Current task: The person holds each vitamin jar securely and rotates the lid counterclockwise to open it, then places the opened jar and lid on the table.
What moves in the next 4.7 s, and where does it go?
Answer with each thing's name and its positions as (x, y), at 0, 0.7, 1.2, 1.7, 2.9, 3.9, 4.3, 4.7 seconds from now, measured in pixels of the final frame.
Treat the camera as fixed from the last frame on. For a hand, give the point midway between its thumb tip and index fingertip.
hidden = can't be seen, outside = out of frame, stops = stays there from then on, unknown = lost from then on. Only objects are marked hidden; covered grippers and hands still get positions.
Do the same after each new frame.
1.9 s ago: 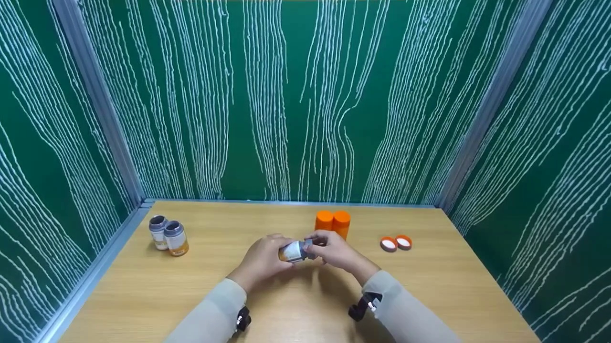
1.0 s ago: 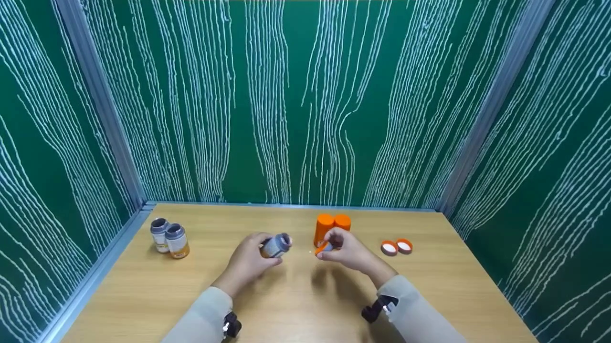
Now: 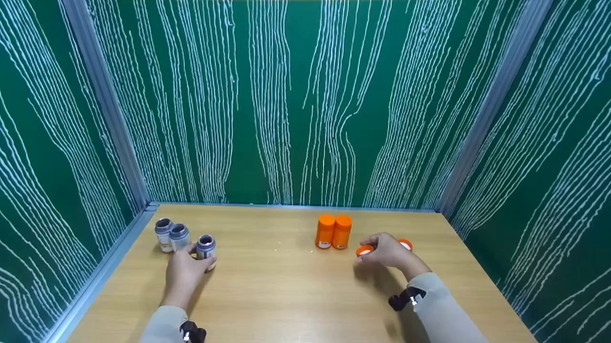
left hand: (217, 250) (210, 250) (207, 251) (207, 255) (264, 233) (312, 240) stops
right hand: (370, 250) (375, 245) (380, 246) (382, 244) (353, 218) (333, 219) (333, 220) (327, 219)

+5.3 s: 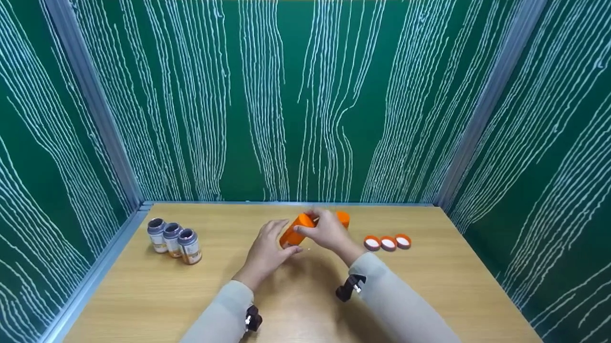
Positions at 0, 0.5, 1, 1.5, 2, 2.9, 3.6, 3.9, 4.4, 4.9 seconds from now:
orange vitamin jar: (294, 233) (288, 241) (289, 246) stops
orange lid with white liner: (305, 221) (300, 231) (301, 239) (305, 248) (305, 251) (302, 246) (306, 248) (306, 248) (303, 246) (301, 245)
left hand: (309, 232) (306, 240) (305, 245) stops
right hand: (311, 221) (309, 229) (310, 236) (315, 234) (311, 241) (310, 246) (313, 234) (311, 237) (309, 241) (309, 243)

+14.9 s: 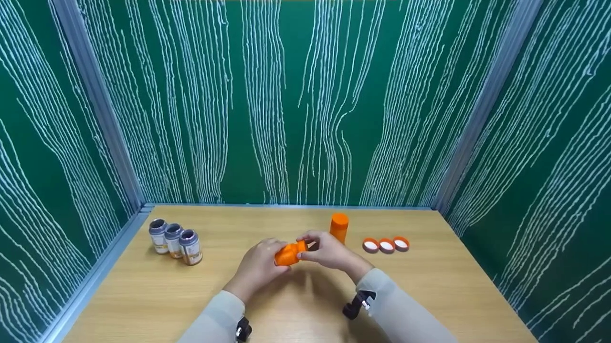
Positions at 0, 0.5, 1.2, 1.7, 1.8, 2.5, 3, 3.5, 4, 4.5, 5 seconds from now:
orange vitamin jar: (286, 254) (282, 252) (244, 248) (223, 253) (221, 252) (208, 246) stops
orange lid with white liner: (302, 248) (306, 247) (334, 253) (349, 250) (349, 251) (354, 246) stops
left hand: (302, 254) (296, 251) (259, 249) (235, 251) (232, 251) (219, 257) (220, 256) (236, 247) (265, 236) (295, 238) (311, 242)
right hand: (309, 247) (315, 247) (345, 253) (360, 250) (360, 250) (365, 247) (367, 244) (361, 228) (355, 217) (350, 215) (349, 218)

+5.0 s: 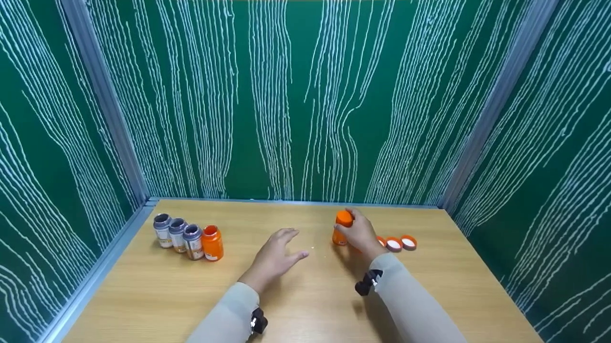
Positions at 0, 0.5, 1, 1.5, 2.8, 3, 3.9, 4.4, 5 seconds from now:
orange vitamin jar with lid: (342, 227) (333, 230) (314, 232) (300, 237) (297, 242) stops
left hand: (317, 239) (317, 237) (316, 236) (313, 237) (308, 244) stops
right hand: (355, 215) (348, 214) (331, 220) (317, 228) (318, 230) (316, 233) (313, 239) (312, 242) (315, 231)

